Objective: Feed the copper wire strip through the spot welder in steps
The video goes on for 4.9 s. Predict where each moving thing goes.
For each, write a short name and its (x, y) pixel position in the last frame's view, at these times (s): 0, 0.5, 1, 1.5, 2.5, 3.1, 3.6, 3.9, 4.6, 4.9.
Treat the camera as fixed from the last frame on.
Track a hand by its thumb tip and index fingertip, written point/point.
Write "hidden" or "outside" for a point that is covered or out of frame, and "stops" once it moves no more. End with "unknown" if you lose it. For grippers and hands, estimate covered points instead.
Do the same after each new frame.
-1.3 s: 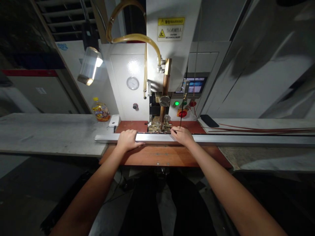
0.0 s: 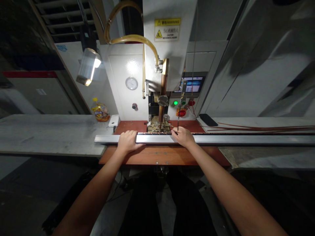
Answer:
long aluminium bar carrying copper wire strip: (203, 140) (204, 140) (205, 140) (207, 140) (208, 139) (209, 139) (209, 138) stops
left hand: (145, 144)/(137, 136) (146, 144)/(138, 135) (147, 144)/(139, 135) (148, 144)/(141, 136) (150, 144)/(142, 136) stops

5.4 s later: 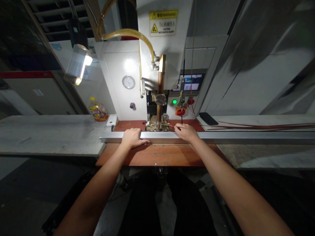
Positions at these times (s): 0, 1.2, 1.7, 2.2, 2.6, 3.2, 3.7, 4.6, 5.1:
right hand: (175, 127)/(175, 130) (168, 127)/(168, 130) (168, 127)/(168, 130) (168, 128)/(167, 130) (168, 128)/(167, 130) (168, 128)/(167, 131) (168, 129)/(169, 132) (170, 131)/(170, 134) (171, 131)/(172, 134)

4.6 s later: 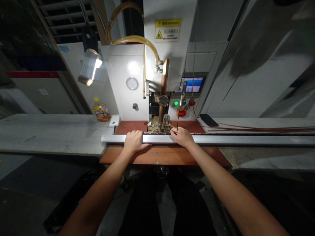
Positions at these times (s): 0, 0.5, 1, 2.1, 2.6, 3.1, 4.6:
left hand: (151, 144)/(142, 135) (152, 144)/(143, 136) (154, 144)/(145, 135) (156, 144)/(147, 135) stops
right hand: (171, 131)/(172, 134) (172, 131)/(173, 135) (174, 131)/(175, 134) (176, 131)/(177, 135) stops

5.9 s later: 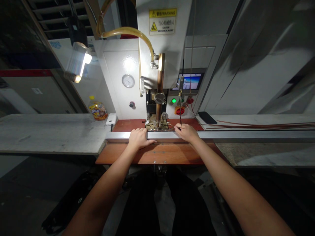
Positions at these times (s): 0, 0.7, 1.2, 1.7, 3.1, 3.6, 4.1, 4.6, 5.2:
left hand: (156, 141)/(146, 134) (157, 141)/(146, 133) (157, 140)/(146, 132) (157, 140)/(146, 133) (155, 144)/(148, 130) (150, 141)/(141, 130) (150, 140)/(139, 133) stops
right hand: (175, 128)/(176, 130) (175, 127)/(175, 130) (175, 127)/(175, 130) (175, 124)/(174, 128) (167, 126)/(167, 129) stops

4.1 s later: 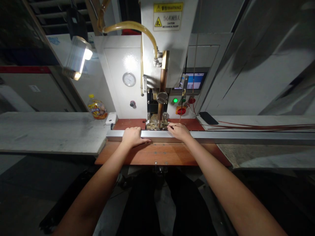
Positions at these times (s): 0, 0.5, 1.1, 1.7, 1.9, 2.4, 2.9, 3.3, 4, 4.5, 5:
right hand: (168, 126)/(168, 128) (168, 127)/(168, 129) (168, 127)/(168, 129) (168, 126)/(168, 129) (168, 126)/(168, 129) (168, 127)/(169, 130) (169, 128)/(170, 131) (170, 129)/(170, 132) (171, 130)/(171, 133) (173, 130)/(173, 133) (175, 130)/(175, 133)

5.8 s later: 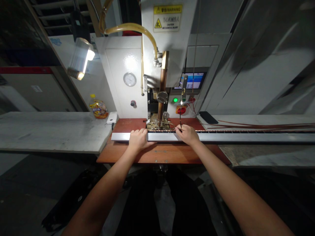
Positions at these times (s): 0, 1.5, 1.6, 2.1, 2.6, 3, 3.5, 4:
thin black corded probe tool: (180, 118) (182, 118) (183, 118) (183, 117) (184, 117) (185, 116) (189, 116) (186, 115)
right hand: (177, 128)/(177, 132) (177, 127)/(177, 130) (177, 127)/(177, 130) (176, 127)/(175, 129) (176, 126)/(174, 128) (176, 125)/(175, 128) (175, 123)/(173, 127) (170, 124)/(168, 127)

